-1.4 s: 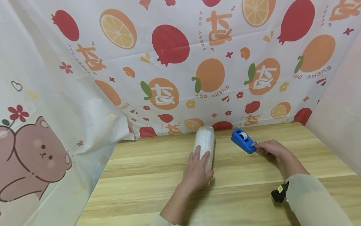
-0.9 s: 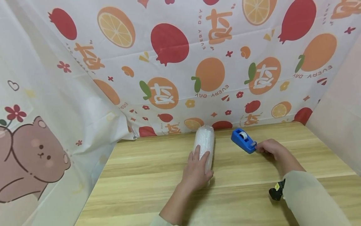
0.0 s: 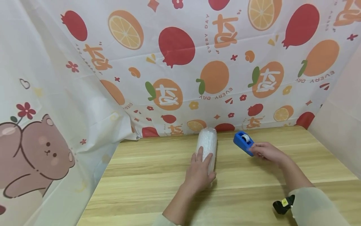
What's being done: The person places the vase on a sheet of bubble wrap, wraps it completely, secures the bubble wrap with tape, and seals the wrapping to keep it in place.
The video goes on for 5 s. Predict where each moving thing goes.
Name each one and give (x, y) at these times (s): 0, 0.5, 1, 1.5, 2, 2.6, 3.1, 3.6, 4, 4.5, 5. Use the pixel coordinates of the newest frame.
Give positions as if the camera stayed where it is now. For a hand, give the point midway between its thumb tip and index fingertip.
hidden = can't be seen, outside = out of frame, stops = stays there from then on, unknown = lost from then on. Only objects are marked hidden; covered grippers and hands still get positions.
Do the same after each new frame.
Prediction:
piece of clear tape: (250, 149) (221, 149) (210, 146) (209, 146) (208, 148) (208, 148) hidden hidden hidden hidden hidden
right hand: (243, 152) (213, 151) (202, 148) (200, 148) (200, 149) stops

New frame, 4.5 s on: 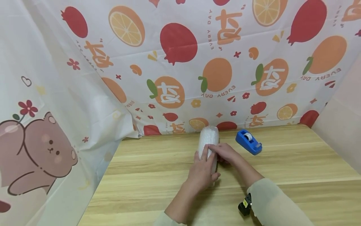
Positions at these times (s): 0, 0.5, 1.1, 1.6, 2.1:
left hand: (209, 163) (211, 160) (191, 150) (190, 152) (190, 149)

